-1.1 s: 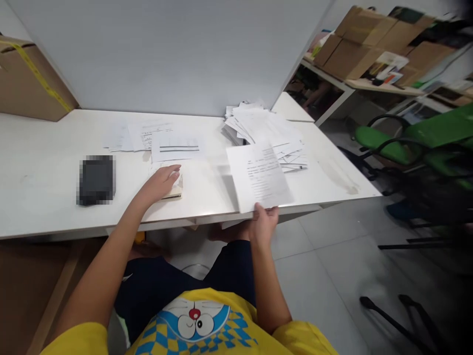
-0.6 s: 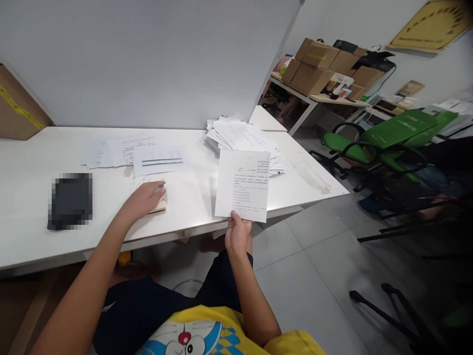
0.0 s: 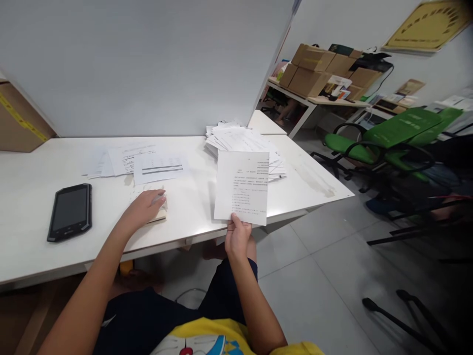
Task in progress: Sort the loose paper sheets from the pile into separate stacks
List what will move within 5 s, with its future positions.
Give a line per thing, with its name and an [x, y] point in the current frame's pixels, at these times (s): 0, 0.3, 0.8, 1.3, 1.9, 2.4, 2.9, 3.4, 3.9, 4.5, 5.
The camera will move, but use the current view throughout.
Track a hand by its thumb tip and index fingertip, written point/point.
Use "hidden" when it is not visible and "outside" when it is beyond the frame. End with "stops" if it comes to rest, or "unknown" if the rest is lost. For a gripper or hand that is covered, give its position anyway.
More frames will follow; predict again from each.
printed paper sheet with short paragraphs: [242, 187] [242, 187] [242, 187] [242, 186] [244, 185] [241, 185] [251, 148] [250, 152] stops
right hand: [234, 212]/[245, 202] [234, 212]/[246, 202] [234, 213]/[246, 202] [235, 213]/[246, 202] [236, 212]/[245, 201] [236, 208]/[245, 197] [250, 160]/[257, 152] [222, 198]/[219, 189] [238, 171]/[238, 164] [190, 190]/[187, 178] [174, 182]/[181, 173]

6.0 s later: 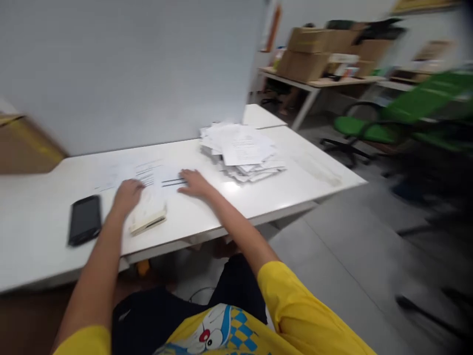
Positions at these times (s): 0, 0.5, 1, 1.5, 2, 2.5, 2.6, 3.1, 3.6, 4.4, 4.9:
paper sheet with two dark bars: [177, 179] [184, 184] [180, 184] [177, 182] [174, 181] [174, 181] [174, 180] [170, 179] [170, 172] [181, 164] [187, 166]
printed paper sheet with heading: [146, 175] [146, 175] [146, 175] [146, 175] [146, 175] [146, 175] [146, 175] [146, 175] [149, 187] [141, 171] [164, 171]
left hand: [143, 189]/[145, 186] [150, 197]/[148, 187] [148, 194]/[150, 188] [152, 198]/[149, 187] [151, 195]/[151, 187] [151, 194]/[152, 188] [151, 194]/[152, 188] [149, 193]/[154, 190] [156, 200]/[158, 195] [144, 180]/[151, 179] [191, 193]/[193, 182]

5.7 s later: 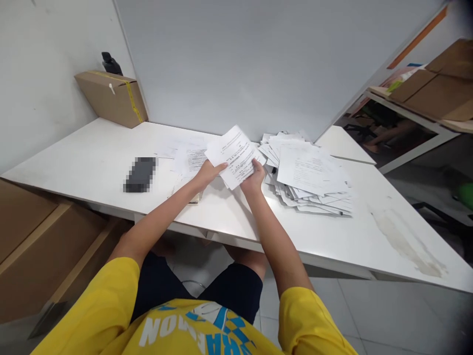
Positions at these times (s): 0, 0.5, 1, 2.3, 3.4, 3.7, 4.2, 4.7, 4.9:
printed paper sheet with heading: [235, 157] [233, 154] [227, 163] [229, 159] [226, 191] [236, 166] [301, 155] [300, 165] [300, 165]
cream stapler: [194, 198] [194, 198] [194, 198] [192, 195] [191, 191] [191, 191] [190, 196] [184, 198] [184, 198]
left hand: [230, 163]/[227, 153] [215, 159]/[211, 155] [210, 165]/[210, 160] [198, 192]/[197, 192] [193, 184]/[193, 179] [190, 182]/[195, 182] [193, 188]/[198, 190] [168, 163]/[179, 168] [187, 169]/[184, 161]
right hand: [253, 159]/[249, 154] [256, 156]/[256, 150] [246, 163]/[245, 158] [246, 166]/[246, 163] [245, 186]/[240, 180] [257, 168]/[254, 162] [293, 158]/[305, 158] [242, 162]/[248, 150] [221, 176]/[224, 167]

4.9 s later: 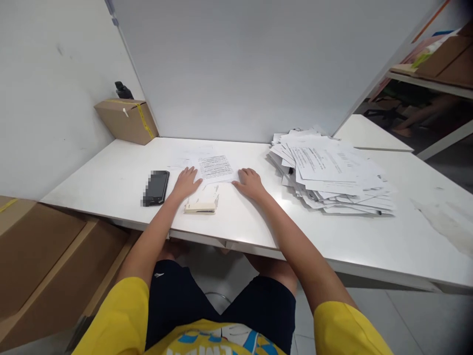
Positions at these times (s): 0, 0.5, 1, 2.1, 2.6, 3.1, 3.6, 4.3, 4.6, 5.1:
printed paper sheet with sparse lines: hidden hidden hidden [205, 173] [204, 174] [206, 175] [205, 174] [206, 174] [202, 166] [142, 205]
paper sheet with dense text: [215, 167] [215, 167] [216, 172] [214, 173] [218, 175] [220, 175] [221, 175] [222, 172] [231, 170] [231, 171]
left hand: [200, 178]/[196, 170] [206, 188]/[204, 175] [206, 186]/[208, 179] [193, 168]/[204, 171] [201, 173]/[201, 175] [202, 175]/[202, 170] [203, 176]/[205, 170] [204, 179]/[204, 170] [189, 168]/[186, 160] [149, 241]/[141, 234]
right hand: [234, 181]/[237, 172] [238, 178]/[245, 166] [232, 187]/[236, 171] [229, 183]/[226, 186] [228, 184]/[228, 171] [224, 195]/[226, 175] [225, 195]/[226, 176] [225, 192]/[227, 175] [233, 181]/[234, 171] [225, 183]/[226, 168]

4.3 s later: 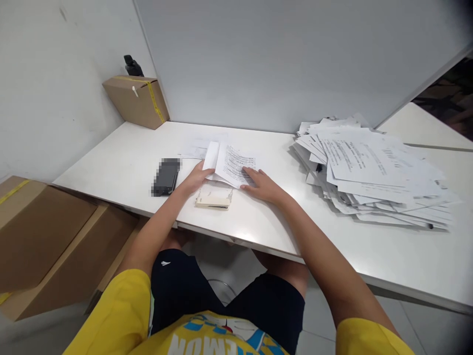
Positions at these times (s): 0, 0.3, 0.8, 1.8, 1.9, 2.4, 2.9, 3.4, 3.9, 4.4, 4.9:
printed paper sheet with sparse lines: [219, 164] [216, 155] [150, 193] [273, 180] [285, 168] [230, 163] [227, 165] [228, 163] [233, 165] [274, 219] [275, 228]
paper sheet with dense text: [239, 164] [249, 161] stops
cream stapler: [212, 201] [212, 201] [212, 201] [212, 201] [212, 201] [212, 201] [212, 201] [212, 201] [212, 201] [214, 202] [219, 209]
left hand: [217, 169]/[217, 160] [202, 157]/[198, 147] [156, 230]/[148, 223] [238, 205]/[242, 202] [232, 195]/[234, 192] [205, 183]/[204, 177] [205, 168]/[202, 160] [202, 166]/[201, 165] [205, 165]/[203, 158] [221, 202]/[224, 190] [228, 203]/[233, 189]
right hand: [240, 186]/[241, 166] [249, 174]/[250, 162] [242, 176]/[242, 158] [254, 172]/[256, 145] [269, 161]/[263, 141] [264, 165]/[259, 158] [260, 162]/[258, 160] [256, 164]/[258, 165] [258, 166]/[260, 159] [300, 219]/[300, 203] [304, 234]/[311, 216]

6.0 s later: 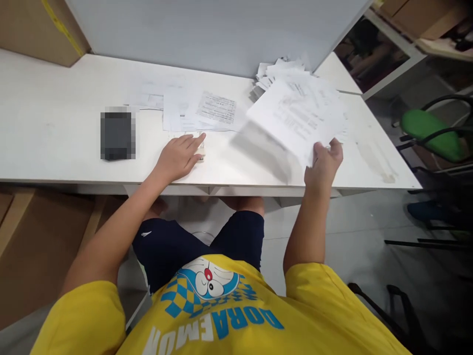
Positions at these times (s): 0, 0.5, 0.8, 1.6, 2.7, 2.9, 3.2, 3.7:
printed paper sheet with sparse lines: [297, 116] [309, 106] stops
paper sheet with dense text: [217, 108] [217, 108] [217, 108] [216, 109] [226, 109] [232, 111] [217, 124] [221, 144]
mostly blank white paper sheet: [180, 106] [180, 106] [180, 106] [180, 106] [181, 116] [174, 122] stops
cream stapler: [195, 152] [190, 153] [187, 157] [187, 157] [187, 157] [187, 157] [187, 157] [190, 162]
left hand: [200, 154]/[203, 135] [186, 145]/[194, 135] [188, 148]/[190, 145] [154, 129]/[162, 127] [169, 130]/[177, 132] [153, 126]/[168, 137] [154, 128]/[165, 141] [184, 147]/[182, 156]
right hand: [318, 139]/[323, 132] [318, 117]/[336, 102] [214, 139]/[216, 122] [213, 125]/[208, 118] [223, 125]/[229, 110] [229, 127]/[234, 113] [224, 124]/[221, 115] [219, 132]/[217, 123]

